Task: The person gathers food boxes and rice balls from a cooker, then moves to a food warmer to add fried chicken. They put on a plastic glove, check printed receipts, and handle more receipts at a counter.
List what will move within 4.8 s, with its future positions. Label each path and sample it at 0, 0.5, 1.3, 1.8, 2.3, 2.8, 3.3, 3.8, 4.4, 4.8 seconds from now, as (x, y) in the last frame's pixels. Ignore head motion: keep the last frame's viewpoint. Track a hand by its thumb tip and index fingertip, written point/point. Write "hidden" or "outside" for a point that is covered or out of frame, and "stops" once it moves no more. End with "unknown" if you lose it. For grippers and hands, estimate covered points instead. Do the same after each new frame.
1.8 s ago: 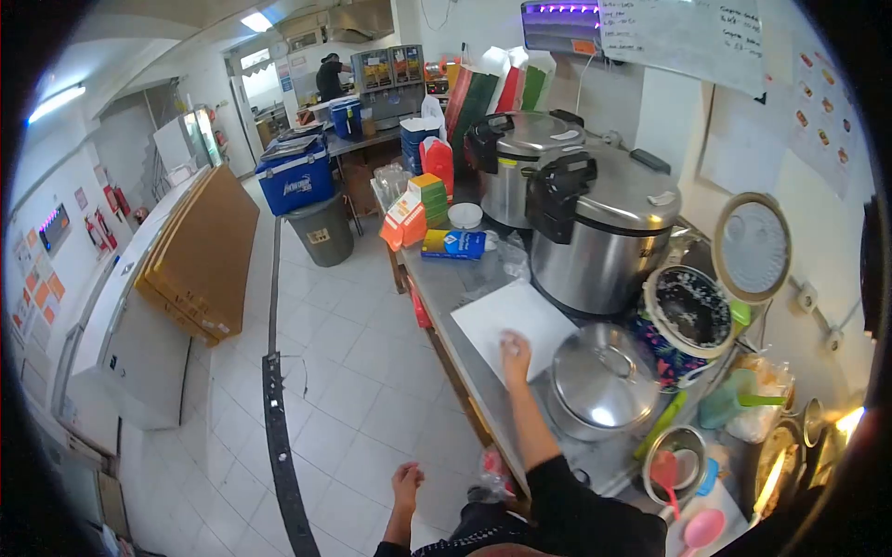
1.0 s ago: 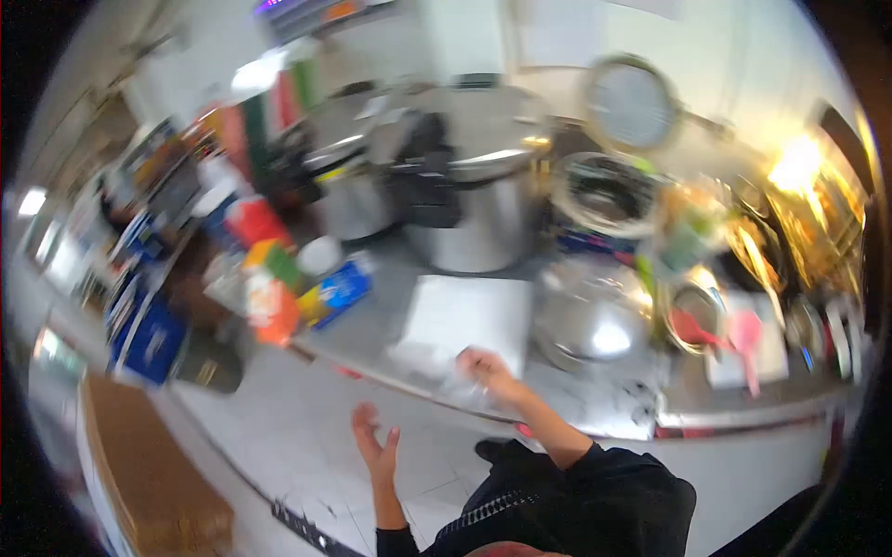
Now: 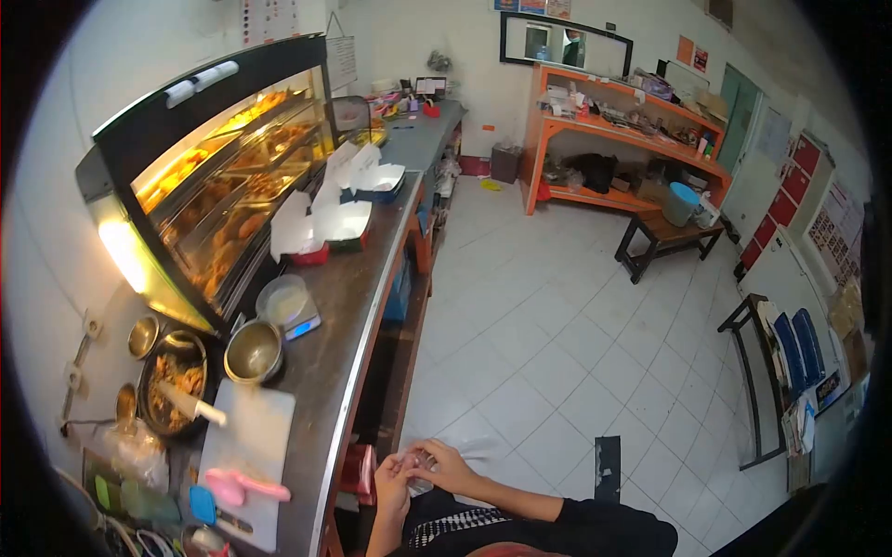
clear plastic glove: (425, 466) (446, 247) (518, 153) (559, 115) (578, 112) (581, 105) (580, 106) (547, 109) (529, 140) (517, 151)
left hand: (403, 457)/(406, 455) (430, 261)/(433, 266) (523, 163)/(522, 159) (563, 121)/(565, 122) (577, 113)/(579, 113) (576, 104)/(578, 104) (578, 105)/(577, 104) (561, 111)/(561, 111) (518, 124)/(518, 128) (506, 145)/(506, 149)
right hand: (410, 467)/(413, 451) (455, 259)/(452, 252) (519, 166)/(514, 167) (567, 123)/(562, 126) (577, 115)/(573, 121) (577, 109)/(575, 117) (576, 107)/(573, 111) (547, 101)/(538, 104) (526, 119)/(518, 126) (511, 128)/(510, 148)

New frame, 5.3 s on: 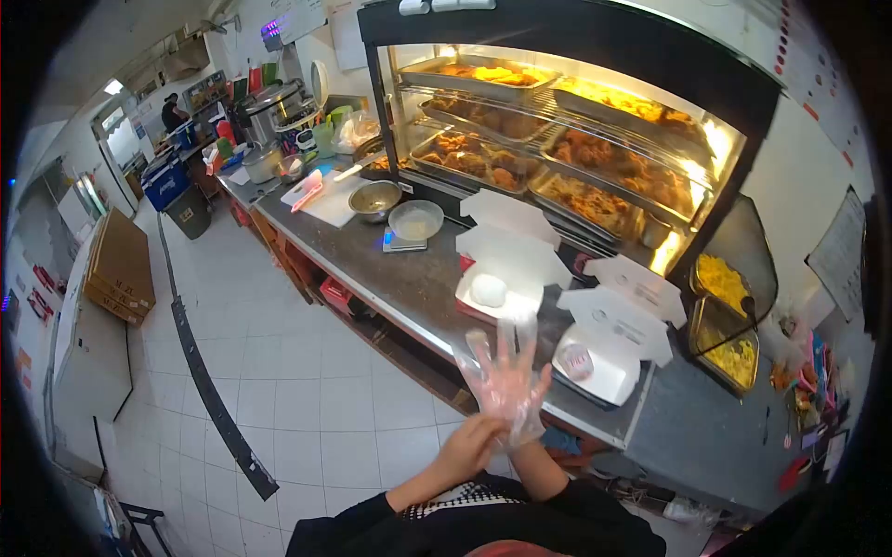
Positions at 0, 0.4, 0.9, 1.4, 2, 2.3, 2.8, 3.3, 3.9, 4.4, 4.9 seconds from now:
clear plastic glove: (505, 383) (440, 256) (371, 246) (374, 145) stops
left hand: (504, 448)/(507, 430) (417, 268)/(414, 255) (344, 219)/(351, 209) (353, 136)/(345, 126) (226, 192)/(228, 192) (224, 207)/(225, 207) (240, 156)/(233, 151) (233, 160)/(232, 155) (234, 170)/(237, 162) (238, 161)/(240, 157) (242, 166)/(247, 167)
right hand: (557, 366)/(533, 326) (413, 208)/(429, 199) (357, 210)/(357, 207) (321, 179)/(324, 165) (260, 202)/(260, 200) (246, 204)/(245, 203) (221, 189)/(221, 188) (229, 162)/(229, 157) (238, 167)/(238, 166) (230, 158)/(231, 157) (233, 173)/(234, 172)

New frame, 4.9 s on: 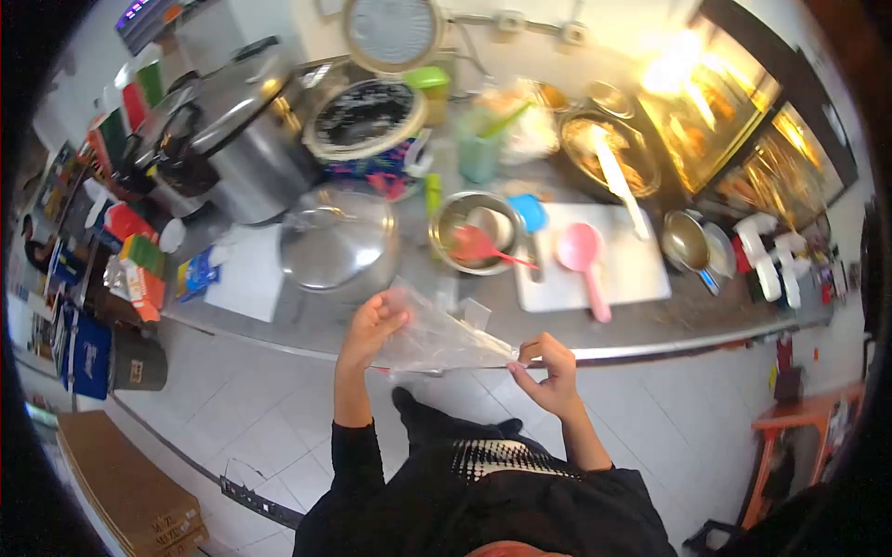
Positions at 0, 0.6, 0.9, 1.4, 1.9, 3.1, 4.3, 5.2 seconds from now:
clear plastic glove: (435, 338) (695, 310) (749, 275) (777, 262) (799, 239) (774, 273) (766, 281) (773, 287)
left hand: (403, 308)/(405, 298) (711, 304)/(704, 304) (754, 262)/(752, 262) (791, 293)/(790, 286) (802, 273)/(802, 269) unknown
right hand: (510, 363)/(524, 361) (708, 321)/(712, 312) (776, 288)/(779, 279) (778, 268)/(765, 251) (809, 236)/(798, 218) (774, 254)/(765, 254) (767, 262)/(756, 263) (774, 270)/(764, 269)

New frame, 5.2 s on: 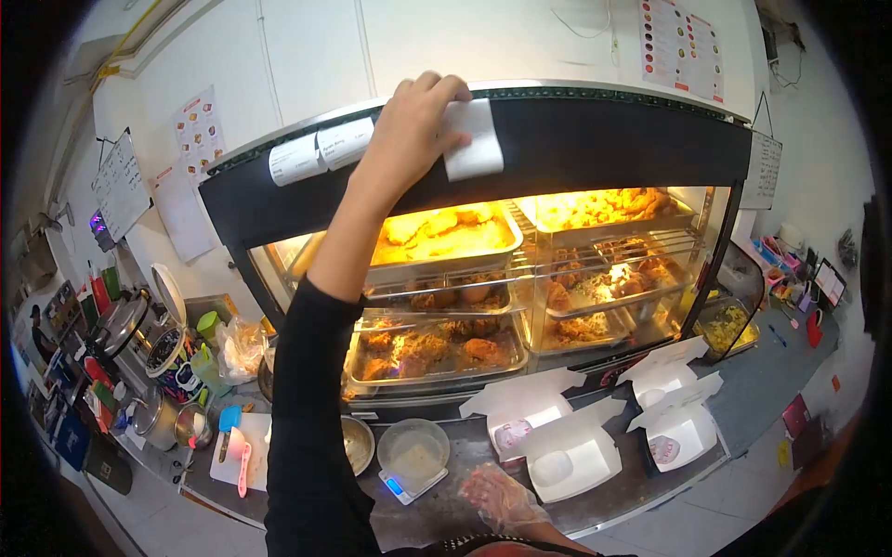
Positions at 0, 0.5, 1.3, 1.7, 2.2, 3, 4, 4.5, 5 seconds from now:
clear plastic glove: (502, 499) (509, 498) (504, 506) (514, 506) (524, 502) (513, 500) (380, 475) (297, 491) outside
short curled order receipt: (472, 138) (475, 147) (481, 146) (464, 147) (457, 122) stops
left hand: (459, 131)/(459, 100) (466, 159)/(469, 103) (465, 143)/(459, 102) (458, 152)/(442, 98) (351, 201)/(336, 184) (355, 393)/(350, 389) (393, 516)/(373, 502) (306, 487)/(294, 484) outside
right hand: (498, 473)/(475, 474) (498, 472)/(477, 476) (495, 481)/(474, 483) (506, 482)/(487, 485) (512, 484)/(493, 488) (505, 482)/(492, 469) (379, 446)/(402, 417) (289, 481)/(293, 461) outside

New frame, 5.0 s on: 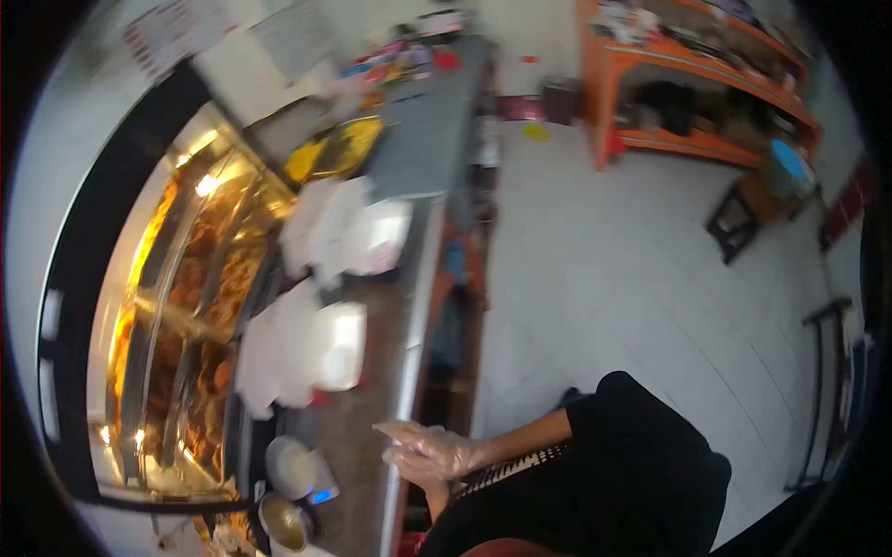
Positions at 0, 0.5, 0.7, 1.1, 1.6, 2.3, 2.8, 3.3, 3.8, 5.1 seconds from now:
clear plastic glove: (432, 450) (640, 201) (679, 153) (720, 108) (672, 30) (672, 26) (672, 26) (672, 26) (672, 26) hidden
long printed receipt: hidden hidden hidden hidden (666, 5) hidden hidden hidden hidden (683, 12)
left hand: (425, 448)/(417, 454) (616, 203)/(613, 205) (668, 158)/(667, 155) (711, 114)/(711, 111) (682, 42)/(675, 35) (668, 30)/(657, 23) (667, 31)/(658, 25) (659, 27)/(656, 23) (664, 22)/(661, 20) (677, 8)/(672, 7)
right hand: (400, 456)/(386, 426) (625, 201)/(619, 186) (672, 156)/(663, 154) (725, 118)/(725, 112) (686, 34)/(685, 31) (658, 24)/(657, 18) (660, 22)/(657, 18) (661, 21)/(659, 18) (666, 21)/(663, 21) (700, 39)/(697, 40)

